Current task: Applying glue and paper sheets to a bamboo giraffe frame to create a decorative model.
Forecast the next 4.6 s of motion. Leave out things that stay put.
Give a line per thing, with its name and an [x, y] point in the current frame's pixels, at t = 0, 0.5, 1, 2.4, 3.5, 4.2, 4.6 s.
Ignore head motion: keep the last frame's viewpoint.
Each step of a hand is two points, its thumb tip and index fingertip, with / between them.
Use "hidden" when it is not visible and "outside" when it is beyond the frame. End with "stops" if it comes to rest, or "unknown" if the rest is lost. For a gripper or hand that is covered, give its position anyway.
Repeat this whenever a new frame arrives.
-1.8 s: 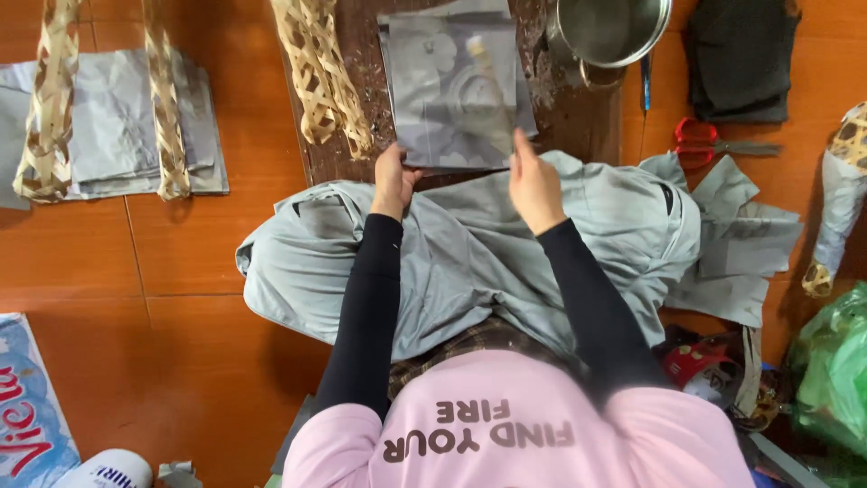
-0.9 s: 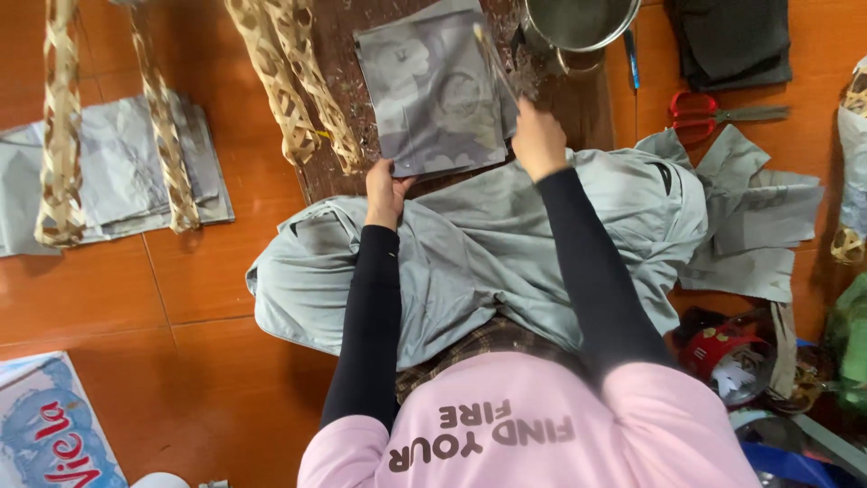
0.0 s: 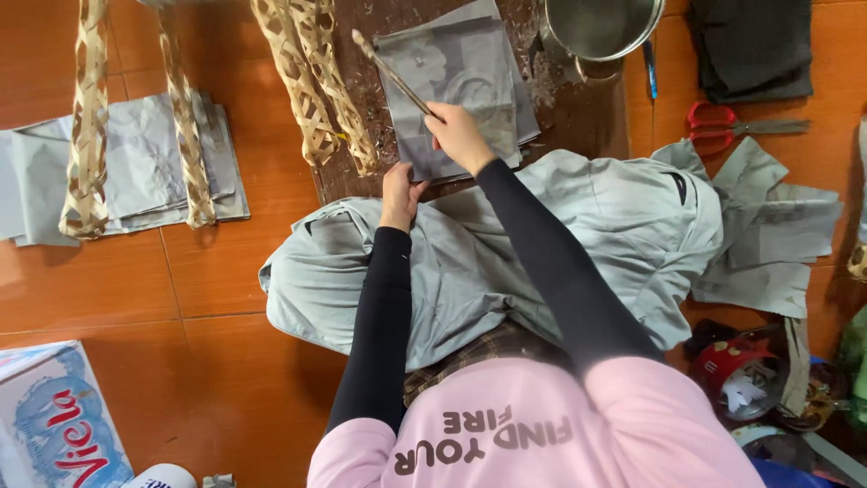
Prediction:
wooden glue brush: [396, 79] [441, 187] [521, 63] [649, 53] stops
woven bamboo giraffe frame: [291, 61] [291, 61] [291, 61] outside [319, 6] [309, 7] [304, 8]
grey patterned paper sheet: [447, 100] [448, 106] [445, 107] [506, 171] [448, 129] [460, 135] [454, 130]
left hand: [408, 162]/[414, 157] [403, 155]/[409, 154] [400, 163]/[406, 158] [301, 91]/[337, 80] [392, 104]/[396, 108] [394, 96]/[399, 100] [394, 95]/[399, 101]
right hand: [425, 117]/[424, 121] [488, 229]/[476, 203] [537, 104]/[539, 86] [519, 217]/[490, 206] outside [400, 11]/[407, 8] [398, 17]/[399, 10]

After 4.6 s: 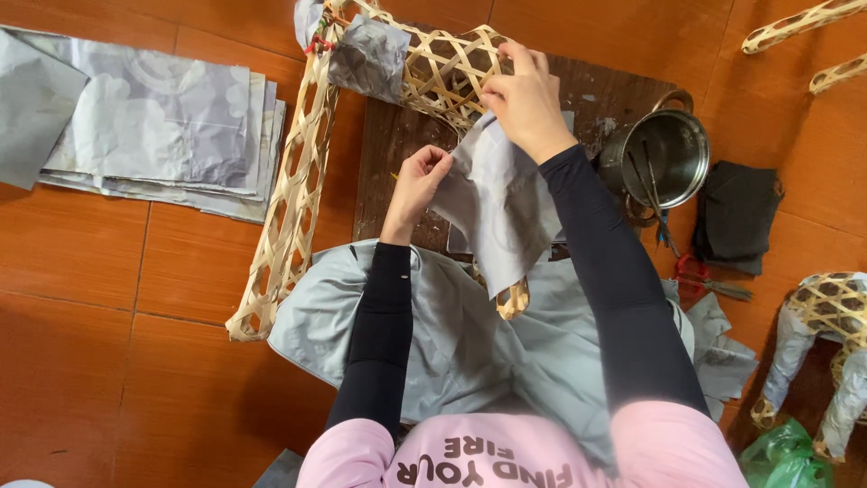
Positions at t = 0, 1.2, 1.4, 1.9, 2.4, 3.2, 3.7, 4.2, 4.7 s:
woven bamboo giraffe frame: [413, 68] [427, 67] [427, 67] [437, 78] [429, 84] [437, 73] [445, 75] [426, 74] [425, 72]
grey patterned paper sheet: [497, 201] [490, 156] [487, 160] [524, 140] [535, 146] [522, 176] [526, 125] [509, 138] [497, 128]
left hand: [451, 157]/[451, 163] [444, 155]/[445, 161] [444, 155]/[444, 161] [501, 159]/[480, 129] [501, 161]/[461, 124] [494, 157]/[490, 152] [477, 143]/[481, 142] [501, 157]/[445, 124] [481, 154]/[454, 133]
right hand: [484, 101]/[487, 96] [470, 158]/[522, 117] [483, 149]/[537, 114] [482, 159]/[541, 123] [543, 225]/[511, 207] [523, 187]/[495, 171] [490, 166]/[510, 132] [545, 121]/[545, 95] [498, 91]/[515, 63]

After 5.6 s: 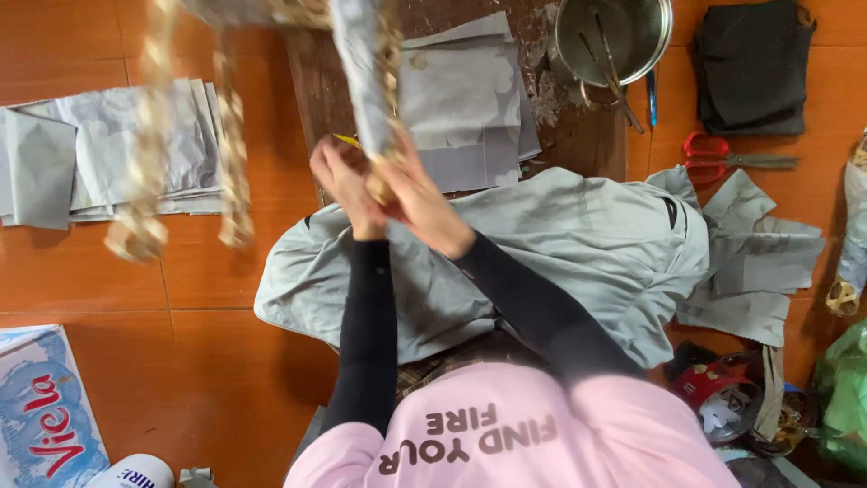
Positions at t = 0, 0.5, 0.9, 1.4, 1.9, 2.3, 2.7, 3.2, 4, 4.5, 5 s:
wooden glue brush: [614, 75] [614, 75] [614, 75] [626, 21] [578, 102] [462, 78] [400, 138] [414, 152] [492, 134] [421, 139] [406, 94]
woven bamboo giraffe frame: [291, 14] [294, 83] stops
grey patterned paper sheet: [363, 68] [288, 86] stops
grey patterned paper sheet: [461, 115] [461, 115] [461, 115] [461, 115] [439, 107] [403, 117] [391, 120] [398, 121] [416, 114] [414, 100] [425, 104]
left hand: [329, 148]/[335, 144] [417, 165]/[396, 156] [418, 168]/[396, 159] [409, 161]/[396, 153] [410, 167]/[401, 161] [406, 169]/[396, 161] [409, 165]/[404, 167] [398, 165]/[406, 162] [399, 166]/[405, 159] [400, 164]/[405, 157] [402, 164]/[413, 160]
right hand: [388, 165]/[390, 131] [455, 146]/[469, 111] [480, 111]/[486, 86] [623, 54]/[631, 47] [599, 158]/[588, 142] [488, 137]/[481, 98] [450, 182]/[430, 145] [455, 194]/[450, 178] [519, 191]/[515, 162] [470, 184]/[449, 156] [448, 142]/[431, 110]

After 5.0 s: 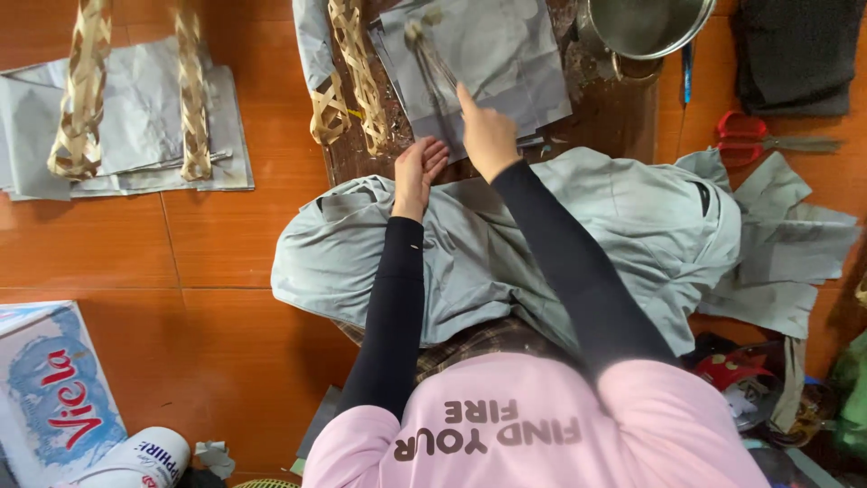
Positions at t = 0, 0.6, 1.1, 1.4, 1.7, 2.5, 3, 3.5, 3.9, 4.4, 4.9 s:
wooden glue brush: [436, 61] [551, 67] [626, 18] [640, 58] stops
woven bamboo giraffe frame: [336, 41] [336, 41] [336, 41] [336, 41] [336, 41] [129, 85] outside outside outside outside outside
grey patterned paper sheet: [314, 41] [314, 41] [314, 41] [314, 41] [314, 41] outside outside outside outside outside outside
grey patterned paper sheet: [477, 70] [470, 68] [489, 68] [506, 67] [494, 64] [524, 149] [542, 188] [563, 266] [469, 182] [374, 102] [341, 58]
left hand: [421, 139]/[432, 135] [443, 163]/[454, 130] [446, 161]/[459, 129] [459, 150]/[463, 131] [459, 152]/[458, 131] [106, 117]/[51, 99] [348, 6]/[370, 24] [442, 40]/[442, 19] [386, 138]/[417, 135] [266, 78]/[253, 69] [308, 80]/[273, 47]
right hand: [474, 117]/[459, 81] [569, 134]/[571, 106] [624, 62]/[632, 28] [682, 87]/[689, 60] [492, 147]/[480, 130] [590, 202]/[585, 196] [607, 229]/[603, 220] [572, 292]/[555, 278] [351, 109]/[375, 91] [265, 50]/[272, 41] [311, 94]/[284, 70]

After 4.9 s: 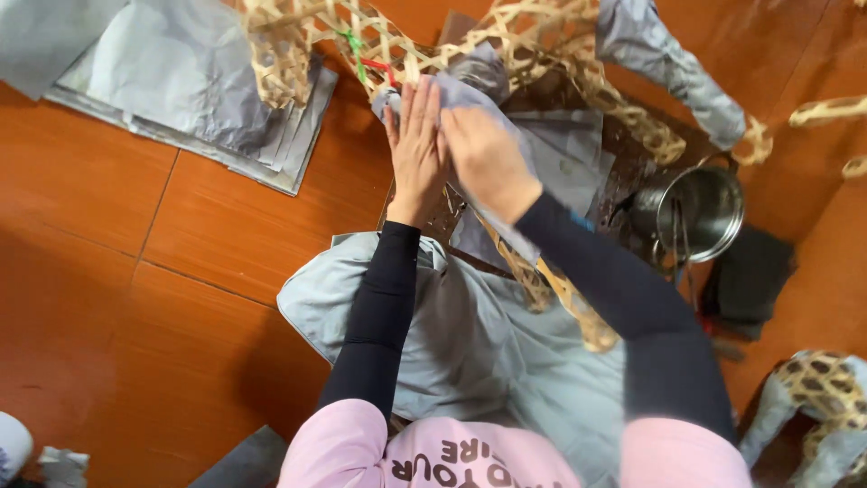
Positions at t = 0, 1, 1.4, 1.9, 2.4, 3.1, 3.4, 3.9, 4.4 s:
woven bamboo giraffe frame: [488, 47] [503, 63] [507, 75] [490, 83] [492, 77] [484, 72] [477, 62] [482, 58] [545, 74]
grey patterned paper sheet: [667, 68] [721, 98] [726, 107] [736, 119] [726, 111] [717, 128] [732, 120] [712, 115] [617, 108]
grey patterned paper sheet: [474, 122] [462, 184] [455, 157] [469, 179] [472, 173] [435, 121] [460, 139] [461, 157] [502, 135]
left hand: [443, 125]/[433, 85] [440, 123]/[409, 96] [448, 127]/[418, 99] [442, 133]/[405, 106] [440, 131]/[402, 111] [479, 213]/[488, 207] [458, 145]/[436, 117] [436, 79]/[439, 106] [469, 196]/[444, 185]
right hand: [455, 141]/[450, 112] [445, 152]/[452, 127] [456, 171]/[463, 128] [546, 188]/[510, 227] [512, 153]/[478, 150] [438, 200]/[443, 151] [481, 186]/[476, 166] [480, 192]/[482, 184] [599, 247]/[544, 217]

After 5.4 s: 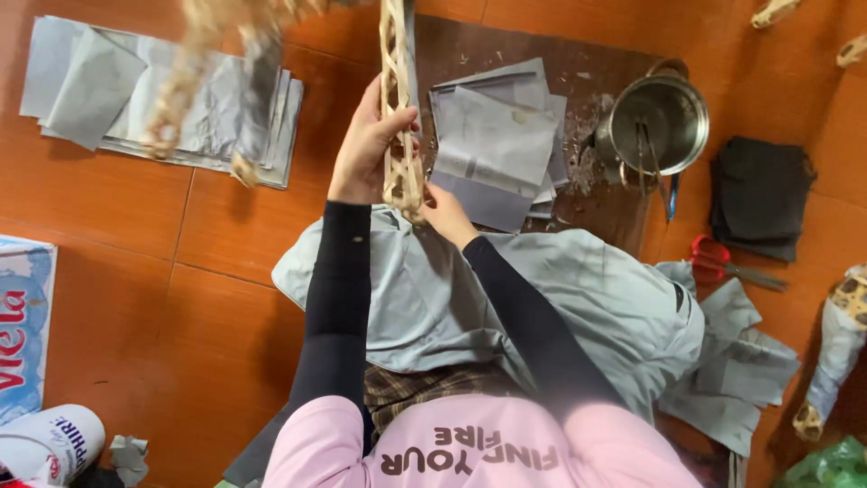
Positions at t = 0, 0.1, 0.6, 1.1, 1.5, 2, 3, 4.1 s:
wooden glue brush: [654, 169] [654, 169] [654, 169] [654, 169] [654, 169] [641, 130] [480, 114] [459, 136]
woven bamboo giraffe frame: [386, 27] [329, 5] [290, 12] stops
grey patterned paper sheet: [410, 47] [404, 36] [399, 92] stops
grey patterned paper sheet: [490, 156] [491, 150] [487, 151] [489, 150] [518, 142] [510, 143] [467, 140] [467, 151]
left hand: [413, 110]/[400, 63] [413, 111]/[401, 71] [441, 174]/[426, 158] [459, 193]/[447, 178] [458, 187]/[449, 173] [476, 200]/[462, 190] [442, 191]/[443, 182] [425, 187]/[432, 185]
right hand: [414, 198]/[413, 178] [433, 191]/[439, 174] [470, 192]/[472, 165] [480, 197]/[477, 169] [583, 160]/[594, 145] [633, 167]/[633, 164] [495, 170]/[489, 141] [476, 195]/[476, 180]

